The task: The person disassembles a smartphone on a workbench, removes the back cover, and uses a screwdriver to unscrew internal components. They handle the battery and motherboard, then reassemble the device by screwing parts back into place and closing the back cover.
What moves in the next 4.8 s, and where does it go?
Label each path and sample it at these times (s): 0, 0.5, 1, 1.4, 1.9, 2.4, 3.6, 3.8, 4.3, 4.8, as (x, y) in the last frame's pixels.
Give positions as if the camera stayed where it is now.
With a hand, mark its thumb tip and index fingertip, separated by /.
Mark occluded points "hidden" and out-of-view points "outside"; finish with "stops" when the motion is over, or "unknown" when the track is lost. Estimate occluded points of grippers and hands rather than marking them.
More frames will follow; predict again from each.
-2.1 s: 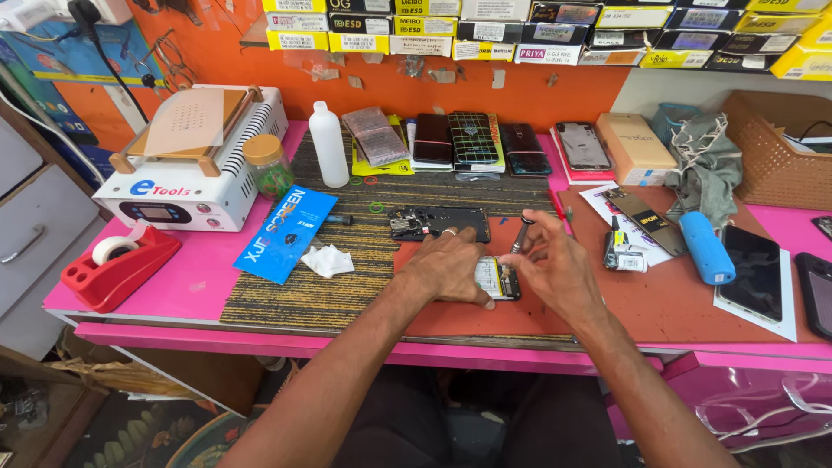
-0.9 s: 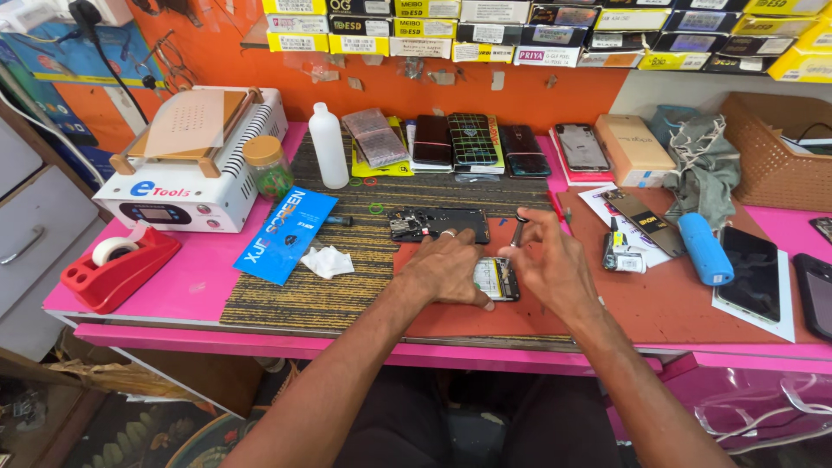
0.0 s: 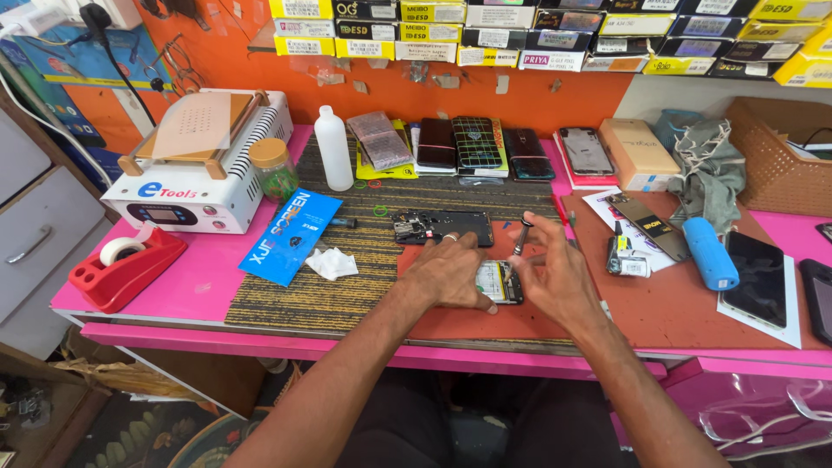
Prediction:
opened smartphone: (476, 282) (476, 282) (466, 281) (465, 280) (482, 251) (480, 243) (477, 269) stops
precision screwdriver: (520, 242) (522, 246) (523, 245) (520, 245) (570, 249) (529, 244) (537, 276) stops
left hand: (492, 319)/(482, 267) (454, 321)/(453, 244) (430, 309)/(432, 252) (430, 308)/(431, 255) (456, 247)/(440, 239) (468, 225)/(445, 210) (484, 248)/(487, 235) (484, 249)/(486, 235) (496, 261)/(483, 223) (506, 283)/(465, 210)
right hand: (511, 261)/(532, 213) (507, 262)/(535, 215) (510, 260)/(534, 216) (509, 261)/(531, 215) (586, 211)/(579, 225) (503, 253)/(513, 237) (511, 268)/(505, 267) stops

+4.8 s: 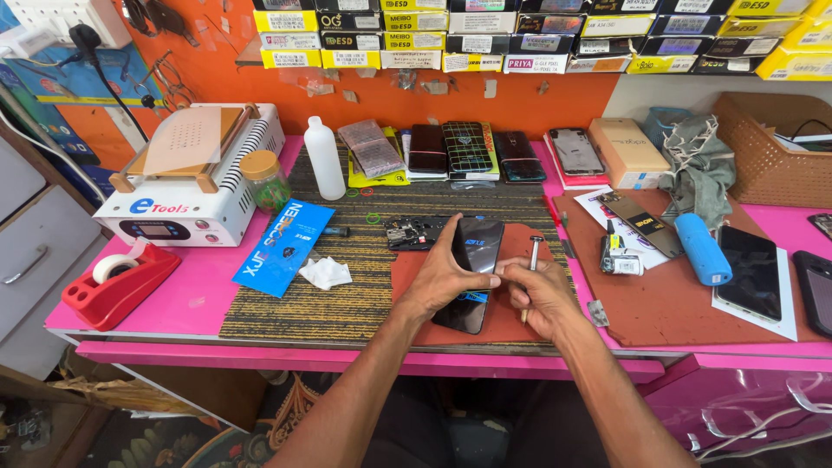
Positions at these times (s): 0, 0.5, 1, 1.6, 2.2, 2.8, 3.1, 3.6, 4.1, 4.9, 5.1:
opened smartphone: (469, 274) (468, 273) (468, 274) (468, 275) (469, 275) (471, 275) (469, 275) (470, 275) (469, 275) (479, 266) (482, 262)
left hand: (499, 285)/(457, 214) (500, 284)/(456, 213) (500, 284)/(457, 214) (501, 284)/(457, 213) (502, 285)/(458, 212) (504, 284)/(459, 211) (502, 285)/(458, 213) (500, 283)/(457, 215) (496, 280)/(459, 216) (453, 240)/(462, 225) (455, 239)/(463, 222)
right hand: (506, 271)/(499, 271) (504, 271)/(499, 270) (503, 271)/(499, 270) (504, 270)/(500, 269) (504, 270)/(499, 268) (505, 270)/(500, 267) (504, 270)/(500, 268) (505, 271)/(500, 269) (504, 272)/(499, 269) (507, 264)/(502, 254) (512, 259)/(509, 249)

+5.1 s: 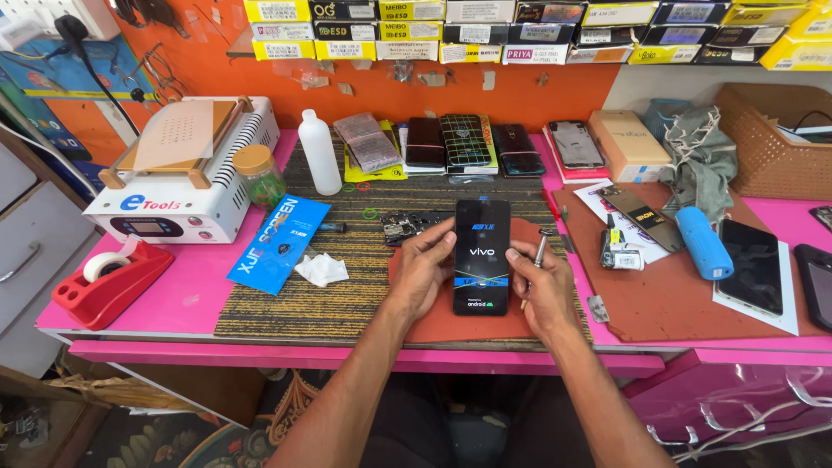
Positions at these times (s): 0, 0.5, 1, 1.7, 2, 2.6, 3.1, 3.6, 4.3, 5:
opened smartphone: (481, 257) (480, 257) (481, 257) (489, 261) (484, 252) (462, 277) (461, 284) stops
precision screwdriver: (536, 266) (535, 265) (539, 265) (543, 266) (541, 267) (557, 267) stops
black and silver motherboard cover: (400, 230) (400, 230) (400, 230) (400, 230) (400, 230) (400, 230) (400, 230) (402, 224) (506, 287) (504, 285)
left hand: (454, 234)/(461, 217) (455, 240)/(460, 220) (455, 240)/(458, 220) (473, 242)/(485, 221) (468, 223)/(498, 242) (487, 303)/(477, 250) (481, 308)/(468, 250) (398, 236)/(393, 208) (491, 289)/(500, 278) (508, 311)/(507, 271)
right hand: (511, 254)/(508, 244) (510, 254)/(503, 245) (510, 254)/(506, 245) (512, 259)/(506, 247) (511, 259)/(506, 249) (568, 247)/(555, 231) stops

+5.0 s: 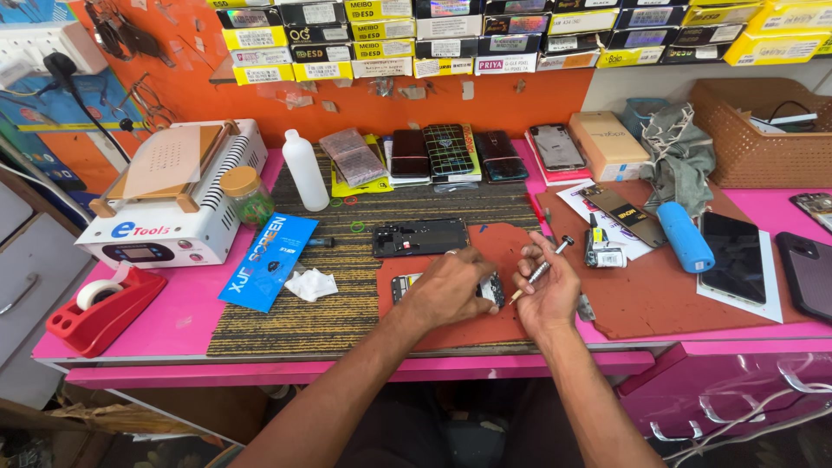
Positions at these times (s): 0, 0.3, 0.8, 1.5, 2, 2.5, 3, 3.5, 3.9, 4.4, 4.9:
precision screwdriver: (539, 270) (540, 270) (540, 271) (540, 270) (541, 272) (540, 270) (540, 271) (540, 264) (536, 254) (528, 234) (515, 238)
left hand: (493, 316)/(490, 276) (490, 316)/(486, 282) (492, 310)/(488, 277) (491, 309)/(489, 276) (487, 302)/(476, 282) (488, 304)/(483, 283) (492, 311)/(487, 279) (432, 239)/(436, 231) (412, 237)/(412, 239) (454, 242)/(451, 245) (474, 265)/(472, 262)
right hand: (549, 248)/(534, 233) (549, 249)/(534, 232) (549, 250)/(533, 234) (551, 249)/(534, 234) (550, 250)/(533, 234) (551, 249)/(535, 234) (549, 250)/(533, 233) (544, 252)/(550, 228) (524, 248)/(539, 220) (527, 237)/(545, 218) (513, 240)/(529, 218)

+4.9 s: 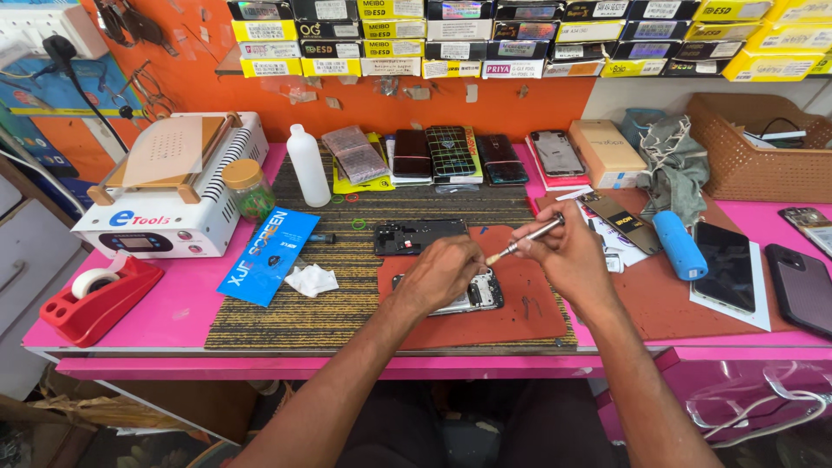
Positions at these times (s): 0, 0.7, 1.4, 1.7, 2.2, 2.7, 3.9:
precision screwdriver: (524, 241) (494, 255) (487, 260) (487, 259) (489, 260) (505, 247) (493, 255)
left hand: (482, 265)/(480, 263) (446, 292)/(473, 288) (455, 291)/(472, 286) (451, 291)/(474, 284) (461, 298)/(473, 286) (470, 283)/(468, 277) (455, 290)/(472, 287)
right hand: (522, 242)/(539, 221) (493, 264)/(493, 245) (478, 268)/(483, 250) (481, 270)/(488, 250) (482, 271)/(489, 244) (496, 249)/(509, 223) (490, 265)/(489, 230)

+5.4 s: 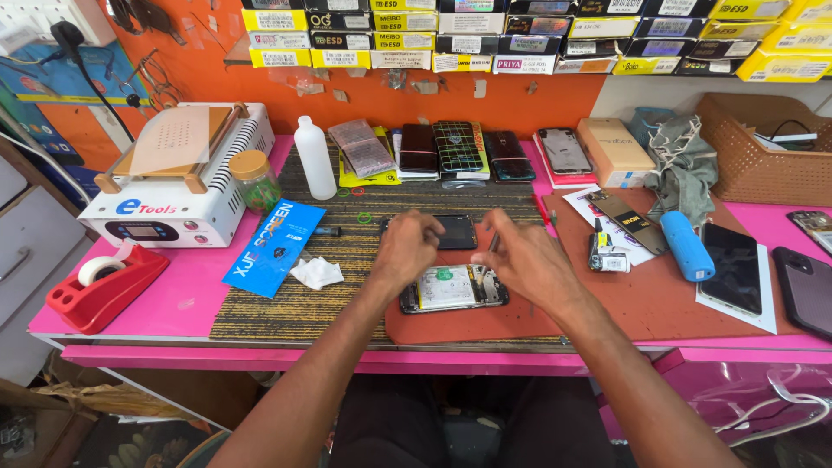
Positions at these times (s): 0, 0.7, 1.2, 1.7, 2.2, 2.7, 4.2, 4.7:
precision screwdriver: (491, 250) (487, 250) (488, 253) (499, 248) (514, 240) (519, 240) (509, 249) (505, 246)
left hand: (424, 242)/(439, 235) (414, 229)/(415, 226) (425, 230)/(417, 225) (429, 229)/(423, 223) (420, 228)/(422, 227) (418, 229)/(419, 229) (472, 279)/(488, 273) (457, 267)/(478, 253)
right hand: (477, 259)/(491, 228) (479, 258)/(477, 230) (485, 259)/(482, 230) (493, 252)/(503, 215) (509, 241)/(526, 210) (515, 239)/(532, 209) (513, 253)/(508, 219) (491, 253)/(504, 219)

